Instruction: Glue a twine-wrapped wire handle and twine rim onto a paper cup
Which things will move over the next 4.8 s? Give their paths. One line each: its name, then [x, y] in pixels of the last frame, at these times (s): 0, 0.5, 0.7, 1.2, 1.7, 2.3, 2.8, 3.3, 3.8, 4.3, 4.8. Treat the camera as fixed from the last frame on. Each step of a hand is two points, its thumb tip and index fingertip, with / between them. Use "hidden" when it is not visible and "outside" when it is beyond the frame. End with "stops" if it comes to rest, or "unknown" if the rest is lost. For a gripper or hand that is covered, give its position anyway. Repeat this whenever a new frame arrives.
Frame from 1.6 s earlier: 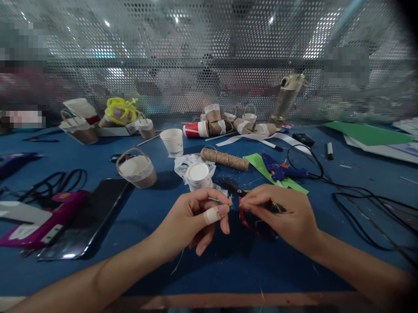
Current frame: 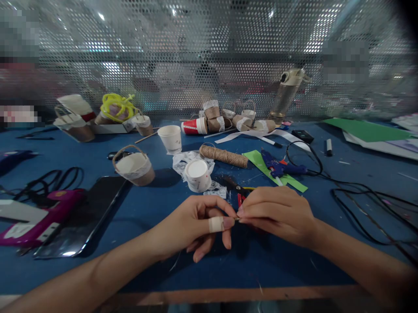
twine-wrapped wire: [236, 218] [234, 214] [234, 212] [233, 209] [229, 207] [231, 206] [233, 208] [231, 205] [229, 205] [229, 205] [232, 208]
left hand: [237, 219]/[235, 223] [235, 215]/[229, 221] [234, 214]/[227, 217] [230, 214]/[229, 220] [220, 212]/[225, 213] [221, 213]/[230, 211] [228, 213]/[231, 224] [219, 217]/[227, 210] [220, 211]/[225, 208] [221, 211]/[226, 208] [222, 213]/[229, 214]
right hand: [245, 221]/[239, 220] [241, 219]/[233, 217] [238, 219]/[233, 215] [238, 212]/[235, 213] [237, 211]/[233, 211] [238, 206]/[237, 209] [241, 209]/[238, 211] [237, 206]/[236, 210] [238, 209]/[232, 208] [234, 213]/[232, 206] [236, 210]/[238, 212]

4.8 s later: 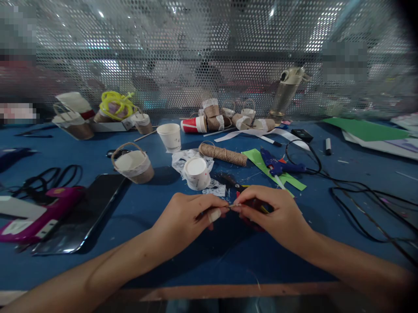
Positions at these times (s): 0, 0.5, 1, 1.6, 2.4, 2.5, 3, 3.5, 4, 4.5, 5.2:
twine-wrapped wire: [231, 205] [230, 207] [230, 197] [229, 197] [229, 197] [229, 197] [230, 197] [230, 198] [230, 198] [231, 205] [232, 211]
left hand: [221, 211]/[228, 211] [221, 211]/[227, 213] [227, 202]/[226, 212] [226, 202]/[227, 211] [228, 202]/[226, 213] [228, 202]/[226, 212] [227, 203]/[225, 214] [228, 204]/[226, 214] [228, 204]/[226, 215] [230, 210]/[227, 220] [230, 213]/[230, 225]
right hand: [235, 208]/[236, 210] [239, 207]/[234, 208] [259, 197]/[260, 198] [242, 203]/[236, 208] [236, 218]/[240, 224] [235, 218]/[242, 225] [231, 223]/[236, 215] [240, 214]/[257, 230] [242, 205]/[233, 211] [237, 210]/[234, 202] [240, 212]/[236, 210]

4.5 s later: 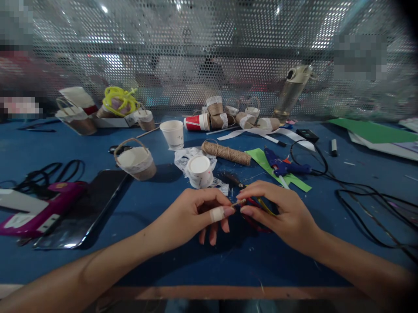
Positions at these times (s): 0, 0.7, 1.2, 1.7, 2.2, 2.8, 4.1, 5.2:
right hand: [242, 210]/[239, 201] [245, 212]/[241, 210] [245, 211]/[240, 209] [244, 214]/[241, 210] stops

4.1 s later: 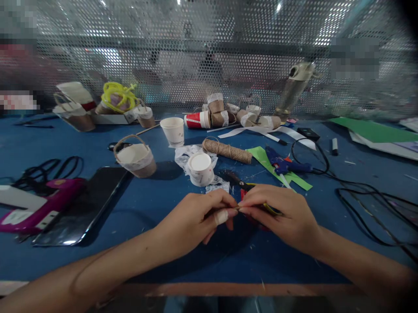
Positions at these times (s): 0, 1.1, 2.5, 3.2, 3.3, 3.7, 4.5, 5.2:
left hand: [233, 212]/[235, 216] [239, 211]/[237, 217] [232, 210]/[234, 215] [235, 200]/[232, 213] [236, 201]/[234, 212] [221, 208]/[233, 209] [225, 205]/[238, 203] [226, 206]/[240, 203]
right hand: [243, 209]/[241, 211] [243, 210]/[240, 210] [246, 209]/[238, 208] [248, 211]/[242, 214] [247, 215]/[240, 218] [254, 215]/[244, 217] [248, 214]/[245, 214] [247, 215]/[244, 215]

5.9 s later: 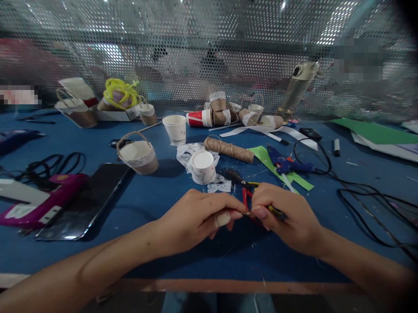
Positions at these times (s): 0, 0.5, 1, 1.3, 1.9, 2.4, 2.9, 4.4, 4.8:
twine-wrapped wire: [246, 213] [246, 204] [242, 198] [241, 198] [239, 202] [233, 201] [226, 191] stops
blue hot glue gun: [287, 163] [287, 163] [287, 163] [287, 163] [285, 163] [296, 167] [304, 183] [297, 214] [294, 211]
left hand: [233, 214]/[245, 216] [235, 205]/[247, 205] [235, 198]/[240, 200] [237, 198]/[240, 200] [235, 200]/[238, 205] [226, 197]/[230, 203] [223, 188]/[226, 194] stops
right hand: [254, 210]/[257, 221] [253, 200]/[251, 216] [252, 203]/[248, 210] [251, 206]/[249, 204] [293, 168]/[286, 153] [294, 168]/[293, 164] [281, 183]/[292, 187] [276, 207]/[293, 211] [278, 206]/[291, 210]

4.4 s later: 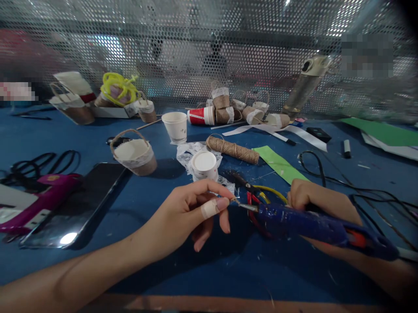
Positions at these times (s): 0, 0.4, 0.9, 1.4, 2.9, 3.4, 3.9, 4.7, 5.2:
twine-wrapped wire: [233, 199] [232, 198] [233, 199] [233, 200] [237, 202] [239, 203] [239, 204] [239, 205] [242, 210]
blue hot glue gun: [312, 227] [309, 223] [312, 225] [311, 224] [287, 173] [297, 176] stops
left hand: [229, 198]/[234, 203] [228, 198]/[232, 203] [231, 199]/[234, 204] [231, 201]/[233, 206] [230, 203]/[234, 207] [231, 204]/[234, 207] [232, 203]/[235, 207] [231, 205]/[235, 209] [235, 210]/[238, 213]
right hand: [286, 215]/[306, 222] [288, 214]/[304, 221] [287, 216]/[302, 221] [287, 216]/[302, 221] [292, 172]/[282, 171] [247, 205]/[247, 211] [252, 221]/[242, 226] [281, 170]/[285, 177] [262, 208]/[252, 210]

